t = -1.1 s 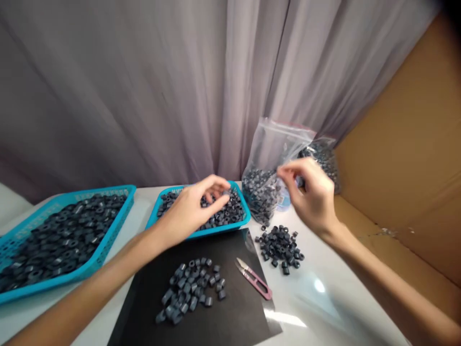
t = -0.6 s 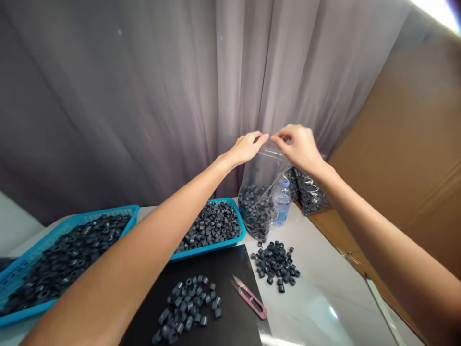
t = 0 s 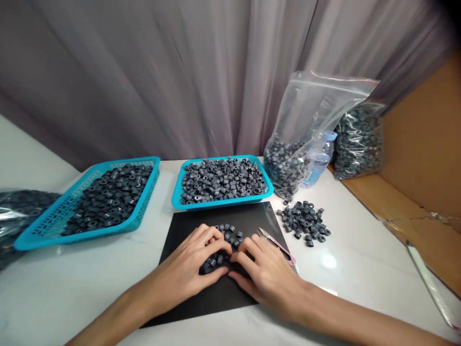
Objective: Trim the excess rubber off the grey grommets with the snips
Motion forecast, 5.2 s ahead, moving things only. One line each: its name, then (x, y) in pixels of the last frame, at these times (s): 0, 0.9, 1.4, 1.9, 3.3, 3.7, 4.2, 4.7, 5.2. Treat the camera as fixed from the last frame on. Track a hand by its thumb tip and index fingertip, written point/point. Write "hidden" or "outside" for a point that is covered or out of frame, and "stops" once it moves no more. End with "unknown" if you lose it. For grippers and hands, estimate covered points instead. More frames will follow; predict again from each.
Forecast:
left hand: (224, 263)/(230, 256) (231, 260)/(235, 258) (234, 244)/(239, 242) (239, 247)/(240, 243) (246, 278)/(254, 271) (241, 263)/(255, 252) (245, 264)/(246, 263) (248, 270)/(250, 267) (241, 240)/(245, 241)
right hand: (235, 269)/(235, 261) (256, 256)/(252, 246) (258, 254)/(251, 251) (265, 247)/(265, 249) (257, 249)/(251, 246) (258, 251)/(257, 250) (260, 254)/(255, 248) (260, 262)/(256, 261) (261, 276)/(257, 271)

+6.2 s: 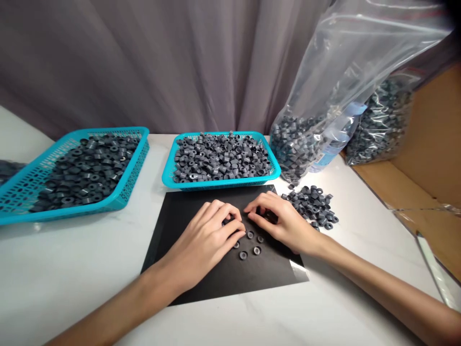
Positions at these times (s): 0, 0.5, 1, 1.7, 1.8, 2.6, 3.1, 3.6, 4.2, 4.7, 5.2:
grey rubber grommet: hidden hidden hidden hidden hidden (252, 218) (254, 230) (248, 245) (245, 243) (251, 218) (250, 218)
left hand: (239, 231)/(242, 232) (233, 235)/(232, 238) (233, 244)/(234, 243) (231, 230)/(233, 228) (232, 230)/(235, 228) (233, 244)/(229, 245) (232, 247)/(230, 247) (232, 253)/(230, 252) (239, 247)/(242, 235) (238, 236)/(248, 227) (236, 231)/(245, 228)
right hand: (250, 215)/(246, 214) (240, 219)/(241, 221) (248, 221)/(249, 218) (254, 220)/(246, 218) (250, 221)/(245, 218) (257, 222)/(250, 219) (258, 233)/(252, 228) (254, 248)/(250, 244) (248, 247)/(243, 232) (256, 223)/(251, 216) (254, 218)/(251, 220)

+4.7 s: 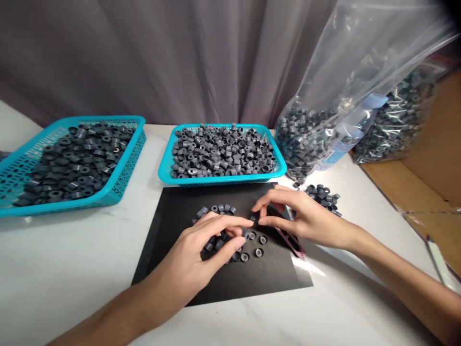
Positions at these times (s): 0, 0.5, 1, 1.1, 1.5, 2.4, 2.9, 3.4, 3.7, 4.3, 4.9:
grey rubber grommet: (246, 234) (242, 232) (255, 224) (255, 219) (257, 226) hidden hidden hidden hidden hidden hidden
left hand: (240, 238)/(251, 229) (238, 232)/(248, 230) (230, 239)/(249, 234) (229, 236)/(249, 232) (230, 237)/(251, 232) (201, 236)/(195, 241) (206, 246)/(199, 251) unknown
right hand: (260, 224)/(254, 216) (257, 218)/(253, 220) (259, 227)/(258, 226) (260, 229)/(259, 224) (262, 228)/(260, 224) (233, 230)/(231, 226) (234, 225)/(234, 228) (252, 214)/(248, 214) (254, 214)/(249, 214) (234, 226)/(237, 226) (257, 203)/(258, 202)

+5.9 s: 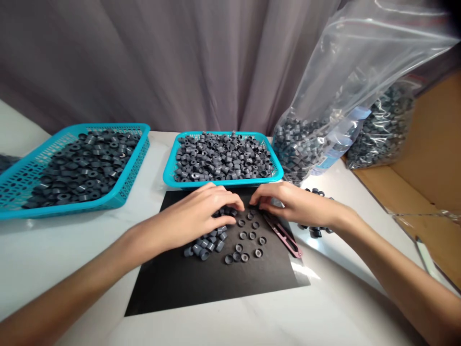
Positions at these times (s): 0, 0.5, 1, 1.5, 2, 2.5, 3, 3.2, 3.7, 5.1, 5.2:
grey rubber grommet: hidden hidden hidden (237, 213) (242, 205) (246, 204) (248, 206) (248, 206) (254, 199) hidden hidden
grey rubber grommet: hidden hidden (220, 227) (228, 215) (226, 207) (231, 210) (236, 209) (236, 208) (233, 210) hidden hidden
left hand: (238, 220)/(245, 213) (201, 257)/(193, 255) (229, 238)/(220, 227) (228, 220)/(230, 214) (229, 213)/(232, 208) (233, 216)/(232, 207) (237, 214)/(242, 206) (236, 212)/(242, 205) (233, 213)/(243, 207) (225, 237)/(225, 230) (220, 244)/(224, 236)
right hand: (263, 206)/(250, 209) (222, 252)/(219, 248) (227, 235)/(222, 231) (238, 221)/(236, 212) (246, 213)/(241, 204) (251, 214)/(243, 202) (251, 214)/(246, 204) (252, 215)/(248, 204) (261, 205)/(256, 199) (242, 208)/(243, 210) (242, 209)/(244, 212)

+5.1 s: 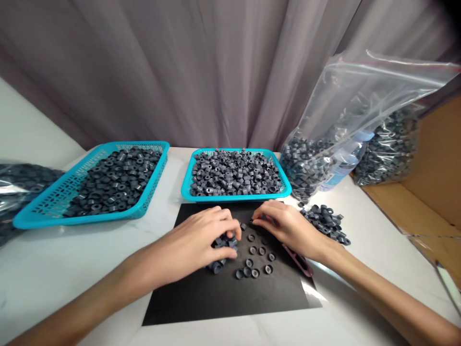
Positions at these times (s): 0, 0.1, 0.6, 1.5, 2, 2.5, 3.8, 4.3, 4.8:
grey rubber grommet: hidden hidden hidden (268, 220) (275, 223) (276, 229) hidden hidden hidden
grey rubber grommet: hidden hidden hidden hidden hidden hidden (234, 260) (241, 244) (246, 240)
left hand: (239, 249)/(239, 242) (234, 256)/(238, 249) (246, 242)/(249, 238) (241, 262)/(241, 252) (249, 253)/(245, 252) (242, 246)/(242, 249) (240, 254)/(240, 258) (240, 243)/(248, 248) (248, 238)/(254, 237)
right hand: (255, 221)/(255, 223) (255, 223)/(256, 225) (257, 232)/(254, 222) (274, 223)/(270, 220) (277, 230)/(271, 223) (279, 232)/(276, 230) (240, 251)/(249, 252) (277, 219)/(279, 222) (273, 217)/(274, 224)

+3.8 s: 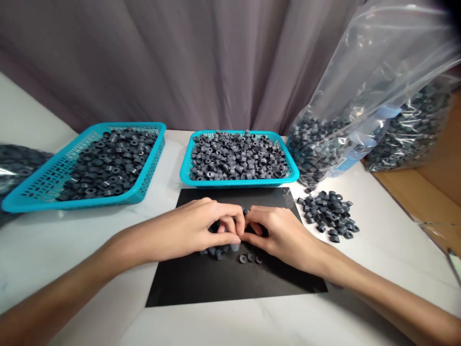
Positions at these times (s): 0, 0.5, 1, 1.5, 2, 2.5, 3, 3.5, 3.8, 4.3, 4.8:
grey rubber grommet: (235, 246) (243, 230) (248, 226) (254, 231) (264, 226) (270, 229) (277, 199) (275, 208) stops
grey rubber grommet: hidden hidden hidden hidden hidden hidden hidden hidden (262, 242) (271, 240) (267, 228)
left hand: (242, 240)/(241, 244) (242, 229)/(250, 233) (250, 224)/(256, 223) (257, 230)/(256, 223) (244, 235)/(244, 220) (231, 242)/(231, 241) (241, 234)/(238, 234) (251, 243)/(253, 242) (264, 244)/(266, 242) (272, 240)/(270, 233) (267, 229)/(275, 223)
right hand: (241, 236)/(250, 238) (280, 204)/(282, 207) (276, 202)/(278, 209) (255, 225)/(255, 219) (271, 238)/(269, 237) (276, 239)/(266, 222) (282, 203)/(277, 198) (284, 205)/(277, 202) (285, 202)/(283, 205) (279, 236)/(266, 234) (301, 249)/(310, 238)

